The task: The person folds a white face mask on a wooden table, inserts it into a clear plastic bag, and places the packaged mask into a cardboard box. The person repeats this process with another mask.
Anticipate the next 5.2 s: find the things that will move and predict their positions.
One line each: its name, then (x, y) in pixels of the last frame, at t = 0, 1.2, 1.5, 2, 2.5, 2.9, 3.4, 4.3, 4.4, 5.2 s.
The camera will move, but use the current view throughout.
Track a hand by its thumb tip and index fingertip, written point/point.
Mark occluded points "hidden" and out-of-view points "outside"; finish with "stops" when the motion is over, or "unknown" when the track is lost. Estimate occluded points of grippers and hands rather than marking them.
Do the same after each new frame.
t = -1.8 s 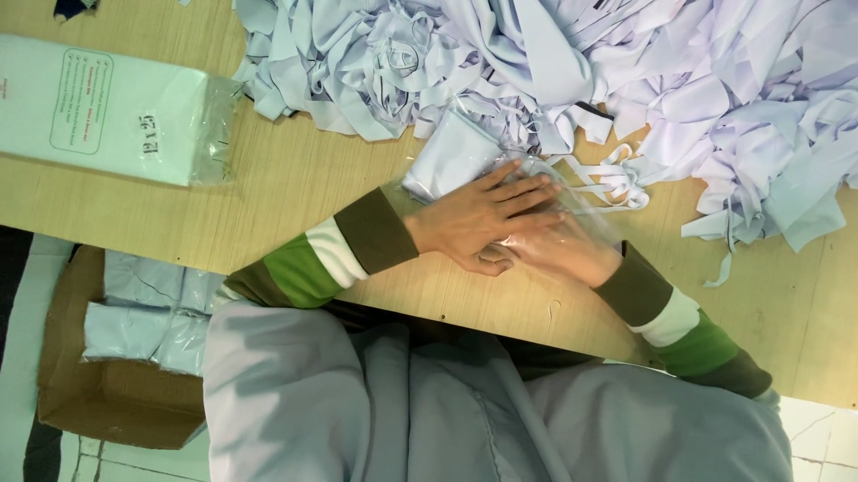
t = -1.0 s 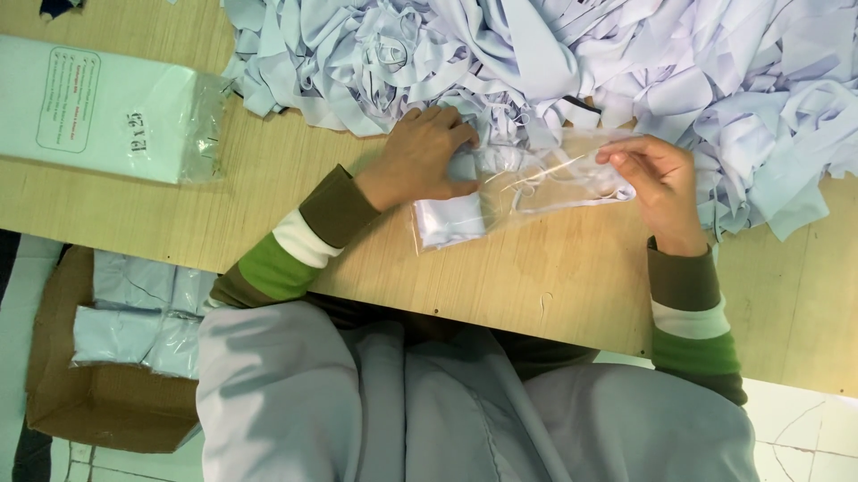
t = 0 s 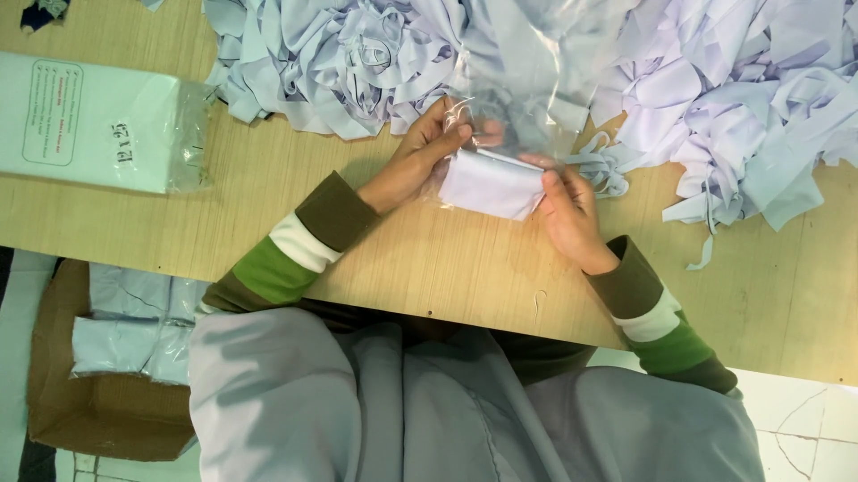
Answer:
clear plastic bag with folded white fabric: (493, 177) (479, 172) (414, 159) (284, 125) (253, 117) (249, 127) stops
left hand: (469, 127)/(468, 127) (480, 192)/(476, 143) (392, 145)/(396, 128) (245, 117)/(160, 84) (260, 117)/(238, 96) (322, 91)/(314, 18) (391, 76)/(390, 69) (513, 232)/(528, 221) (519, 218)/(543, 216) (496, 142)/(495, 84)
right hand: (549, 173)/(536, 160) (518, 170)/(529, 126) (448, 151)/(451, 105) (300, 108)/(301, 93) (303, 110)/(286, 62) (368, 98)/(358, 78) (416, 123)/(424, 73) (485, 203)/(484, 176) (516, 181)/(519, 154) (633, 102)/(663, 69)

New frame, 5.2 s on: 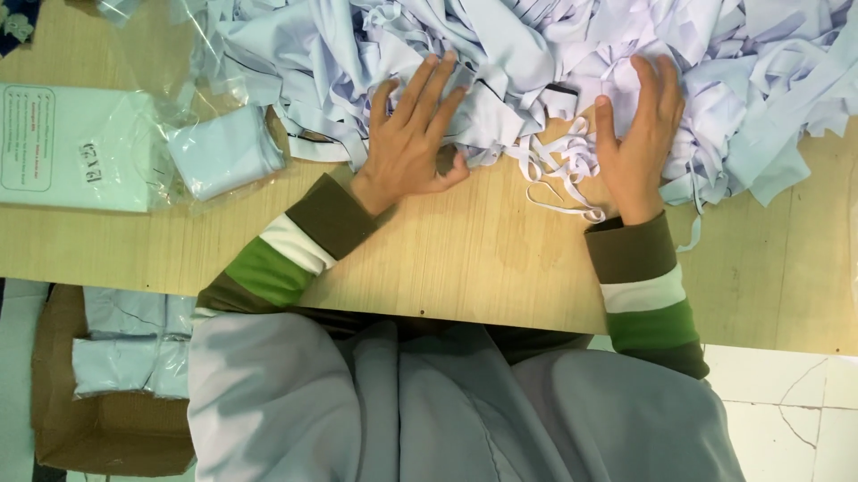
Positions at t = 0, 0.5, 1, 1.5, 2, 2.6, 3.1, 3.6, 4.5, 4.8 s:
curved white fabric piece: hidden hidden hidden hidden hidden (542, 53) (477, 24) (421, 0) (436, 79) (443, 112)
wide white fabric piece with dark edge: hidden hidden hidden hidden hidden hidden (552, 75) (528, 73) (597, 82) (638, 61)
left hand: (469, 147)/(463, 88) (494, 181)/(503, 136) (490, 161)/(490, 142) (539, 118)/(584, 64) (563, 116)/(569, 64) (527, 53)/(513, 83) outside/(452, 11) outside unknown
right hand: (606, 97)/(633, 61) (507, 160)/(490, 130) (611, 89)/(614, 61) (585, 88)/(576, 91) (640, 87)/(639, 42) (588, 122)/(578, 106) (608, 94)/(601, 85) (545, 136)/(548, 110) (597, 139)/(607, 124) (482, 191)/(487, 149)

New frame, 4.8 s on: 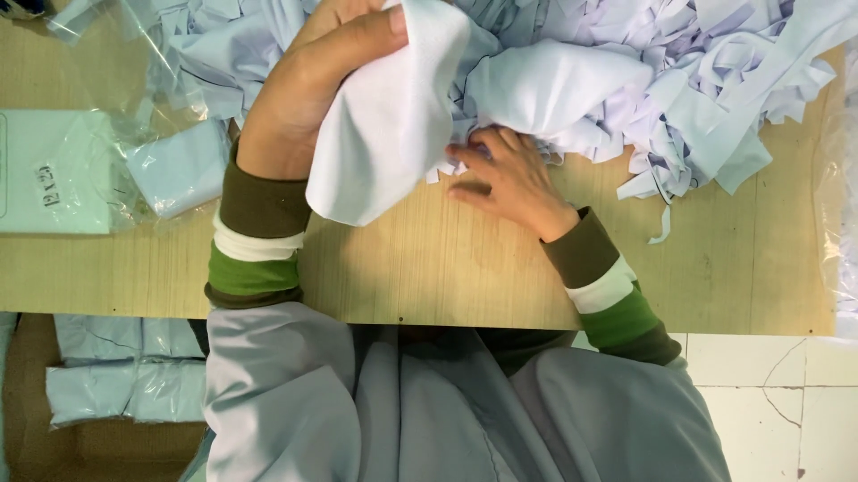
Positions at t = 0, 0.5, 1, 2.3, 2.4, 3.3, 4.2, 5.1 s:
curved white fabric piece: (386, 118) (441, 141) (491, 159) (439, 196) (440, 174) (458, 200) (442, 200) (448, 200)
left hand: (406, 18)/(429, 16) (486, 57)/(462, 88) (533, 139)/(464, 124) (340, 123)/(340, 125) (344, 90)/(347, 95) (350, 229)/(354, 229) (343, 173)/(340, 163) (338, 189)/(331, 186)
right hand: (452, 193)/(455, 151) (527, 122)/(527, 118) (444, 209)/(493, 144) (569, 191)/(620, 193) (574, 177)/(618, 187) (596, 178)/(587, 169) (508, 208)/(501, 197) (584, 192)/(590, 194)

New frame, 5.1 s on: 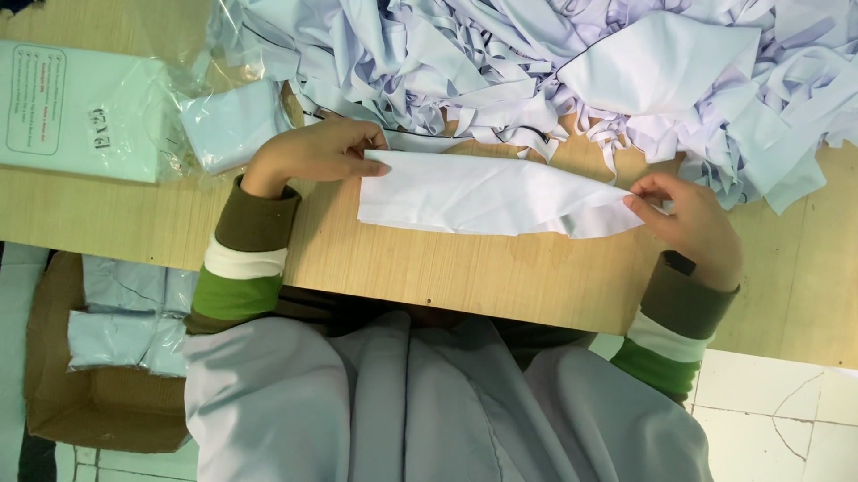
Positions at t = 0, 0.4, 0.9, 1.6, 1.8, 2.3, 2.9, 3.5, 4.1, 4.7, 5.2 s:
curved white fabric piece: (489, 195) (483, 250) (480, 237) (464, 235) (461, 234) (478, 212) (477, 213) (481, 208) (478, 211) (475, 217) (463, 224)
left hand: (383, 172)/(376, 168) (356, 216)/(347, 201) (365, 181)/(357, 183) (361, 167)/(358, 172) (360, 168)/(359, 173) (366, 160)/(368, 166) (408, 196)/(402, 186) (431, 230)/(435, 231) (415, 238)/(427, 228) (417, 184)/(421, 168) (411, 136)/(414, 135)
right hand: (628, 203)/(633, 206) (634, 261)/(638, 254) (598, 200)/(607, 180) (591, 224)/(603, 218) (606, 234)/(615, 235) (647, 200)/(638, 206) (598, 206)/(594, 198) (534, 232)/(533, 220) (529, 238)/(531, 229) (547, 194)/(550, 181) (446, 150)/(453, 139)

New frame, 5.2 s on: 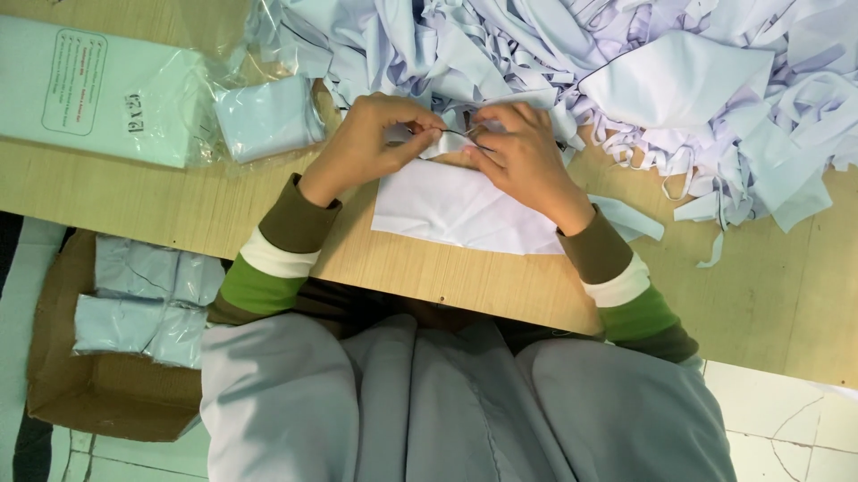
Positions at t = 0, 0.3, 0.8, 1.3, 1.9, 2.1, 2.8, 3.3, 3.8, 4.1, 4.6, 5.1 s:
white fabric strip with black edge: (453, 138) (510, 133) (593, 146) (569, 132) (638, 165) (638, 165) (638, 165) (638, 165) (638, 165) (639, 171) (670, 165) (665, 140)
plain white fabric strip: hidden hidden hidden hidden (456, 199) (483, 221) (529, 174) (507, 184) (515, 188) (518, 187) (524, 192) (512, 189)
left hand: (438, 133)/(440, 133) (427, 130)/(415, 141) (395, 128)/(373, 144) (318, 78)/(331, 116) (444, 216)/(484, 192) (452, 218)/(475, 216) (414, 169)/(409, 182) (378, 173)/(383, 163) (382, 183)/(377, 176) (381, 178)/(378, 176) (419, 188)/(423, 182) (537, 214)/(563, 160)
right hand: (468, 150)/(475, 140) (600, 131)/(593, 150) unknown

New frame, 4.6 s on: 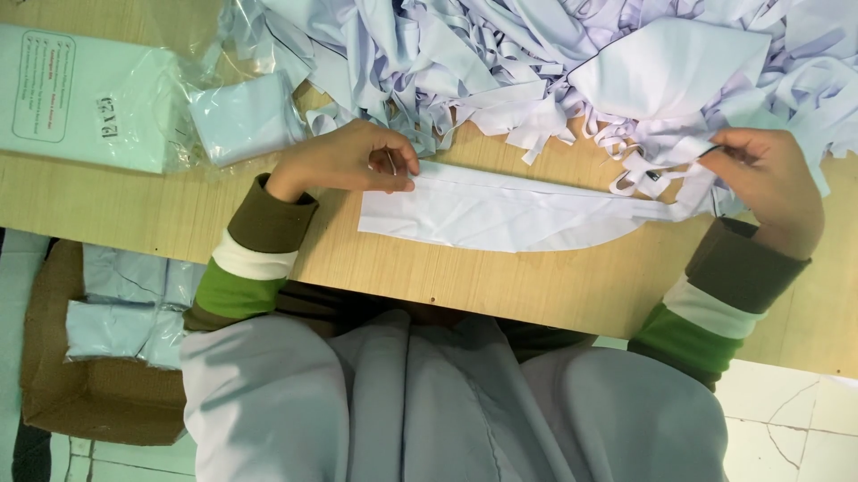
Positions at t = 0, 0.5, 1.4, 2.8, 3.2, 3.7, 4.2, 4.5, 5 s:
white fabric strip with black edge: (670, 158) (665, 134) (555, 169) (485, 212) stops
left hand: (411, 187)/(415, 180) (533, 213)/(559, 156) (454, 151)/(475, 128) (320, 187)/(315, 182) (373, 184)/(385, 177) (384, 170)/(379, 166) (390, 179)/(387, 175) (375, 170)/(373, 175) (355, 177)/(364, 159)
right hand: (696, 156)/(692, 163) (664, 138)/(700, 121) (657, 202)/(653, 206) (635, 223)/(646, 211) (615, 208)/(647, 227) (643, 216)/(642, 214) (634, 212)/(639, 216) (640, 211)/(639, 217) (620, 193)/(630, 182)

